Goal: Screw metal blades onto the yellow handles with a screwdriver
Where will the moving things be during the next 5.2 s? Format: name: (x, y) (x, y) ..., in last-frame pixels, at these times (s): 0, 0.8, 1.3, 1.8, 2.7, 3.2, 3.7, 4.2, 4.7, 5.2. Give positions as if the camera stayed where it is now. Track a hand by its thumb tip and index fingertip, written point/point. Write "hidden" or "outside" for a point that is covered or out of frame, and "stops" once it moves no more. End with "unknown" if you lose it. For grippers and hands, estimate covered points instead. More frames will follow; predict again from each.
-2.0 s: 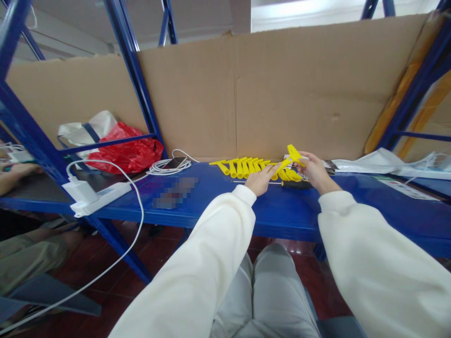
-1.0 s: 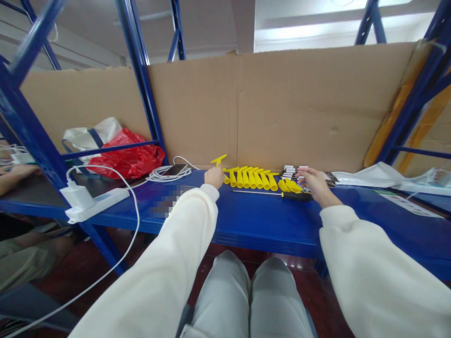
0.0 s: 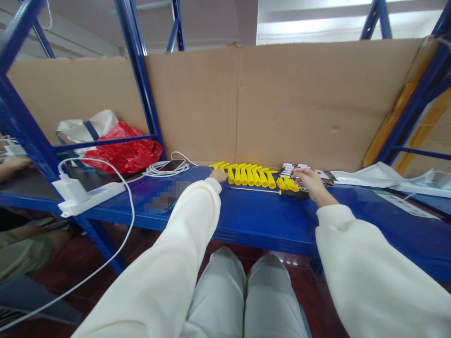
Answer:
right hand: (288, 173)/(293, 171) (287, 174)/(292, 173) (289, 176)/(292, 174) (289, 176)/(292, 175) (298, 183)/(294, 181) stops

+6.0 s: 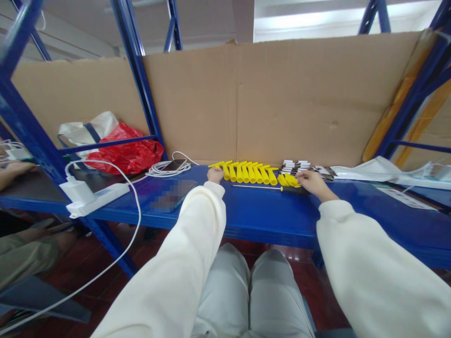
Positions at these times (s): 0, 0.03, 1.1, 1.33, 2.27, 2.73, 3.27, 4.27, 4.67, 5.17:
yellow T-shaped scraper handle: (217, 168) (218, 168) (244, 168) (244, 169) (266, 184) (267, 183) (266, 182) (261, 180) (261, 180) (262, 184)
metal scraper blade: hidden hidden hidden hidden (312, 180) (313, 179) (301, 177) (272, 172) (273, 173) (276, 175)
left hand: (224, 173)/(221, 170) (223, 173)/(220, 170) (250, 156)/(245, 154) (253, 156)/(245, 157) (270, 188)/(268, 184) (270, 188)/(269, 183) (270, 187)/(269, 183) (266, 180)/(264, 175) (266, 180)/(265, 175) (266, 183)/(277, 177)
right hand: (297, 179)/(294, 179) (297, 179)/(294, 179) (283, 183)/(288, 187) (280, 187)/(285, 189) (309, 179)/(314, 181) (307, 179)/(314, 179) unknown

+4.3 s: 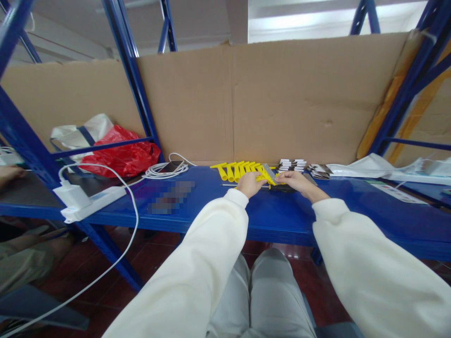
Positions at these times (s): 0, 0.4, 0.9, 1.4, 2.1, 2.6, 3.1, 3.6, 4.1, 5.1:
metal scraper blade: (270, 172) (270, 173) (273, 174) (274, 176) (276, 177) (276, 177) (276, 175) (276, 177) stops
small yellow clamp plate: hidden hidden hidden hidden hidden hidden hidden (292, 180) (292, 179) (297, 169)
left hand: (264, 180)/(262, 175) (263, 180)/(263, 175) (264, 182)/(274, 177) stops
right hand: (269, 179)/(277, 182) (270, 180)/(277, 183) (270, 182)/(278, 184) (269, 183)/(277, 185) (271, 185)/(279, 185) (271, 182)/(278, 185) (287, 171)/(289, 174) (292, 179)/(292, 181) (294, 180)/(294, 182) (301, 162)/(303, 159)

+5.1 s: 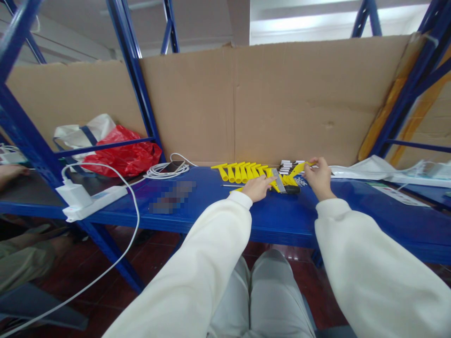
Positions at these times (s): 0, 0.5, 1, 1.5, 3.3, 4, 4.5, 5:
small yellow clamp plate: (297, 170) (294, 173) (288, 174) (283, 168) (278, 183) (278, 184) stops
left hand: (268, 185)/(276, 178) (268, 185)/(275, 178) (268, 186)/(276, 179) (269, 186)/(274, 168) (269, 186)/(276, 182) (269, 187)/(275, 185) stops
right hand: (301, 163)/(304, 160) (292, 173)/(291, 168) (286, 178)/(290, 179) (277, 167)/(285, 173) (297, 173)/(295, 171) (300, 184)/(299, 184) (299, 187)/(301, 187) (294, 186)/(300, 187)

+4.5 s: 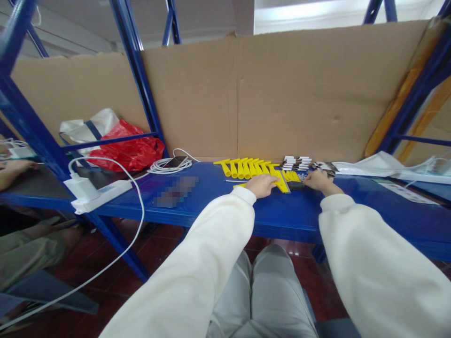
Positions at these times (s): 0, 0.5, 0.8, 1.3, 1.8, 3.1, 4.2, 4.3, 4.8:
left hand: (273, 184)/(278, 182) (273, 185)/(279, 182) (274, 186)/(279, 183) (276, 186)/(282, 184) (276, 185)/(282, 183) (269, 182)/(277, 171) stops
right hand: (302, 184)/(304, 183) (297, 182)/(303, 183) (290, 172)/(295, 175) (281, 175)/(284, 176) (281, 174)/(282, 175) (272, 174)/(281, 176) (307, 179)/(306, 182) stops

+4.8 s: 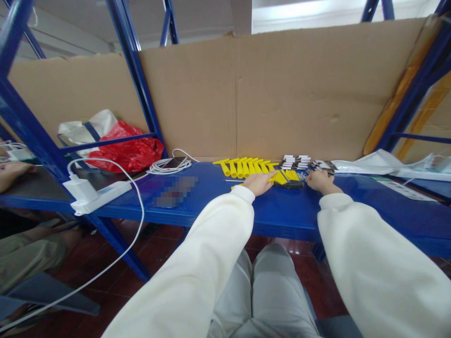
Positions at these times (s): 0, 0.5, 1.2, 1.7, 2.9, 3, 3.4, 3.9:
yellow T-shaped scraper handle: (268, 180) (269, 176) (255, 180) (257, 184) (258, 183) (258, 183) (258, 184) (254, 184)
metal scraper blade: (284, 176) (274, 168) (259, 157) (267, 166) (268, 162) (268, 162) (268, 162) (263, 163)
small yellow clamp plate: (280, 177) (280, 171) (258, 161) (266, 169) (267, 167) (268, 167) (267, 167) (263, 167)
left hand: (268, 182)/(275, 171) (268, 177)/(276, 165) (264, 173)/(262, 168) (271, 181)/(267, 176) unknown
right hand: (305, 180)/(304, 180) (299, 171)/(296, 172) (276, 165)/(277, 167) (273, 174)/(275, 176) (270, 172)/(274, 173) (268, 173)/(273, 174) (270, 171)/(277, 172) (284, 189)/(290, 183)

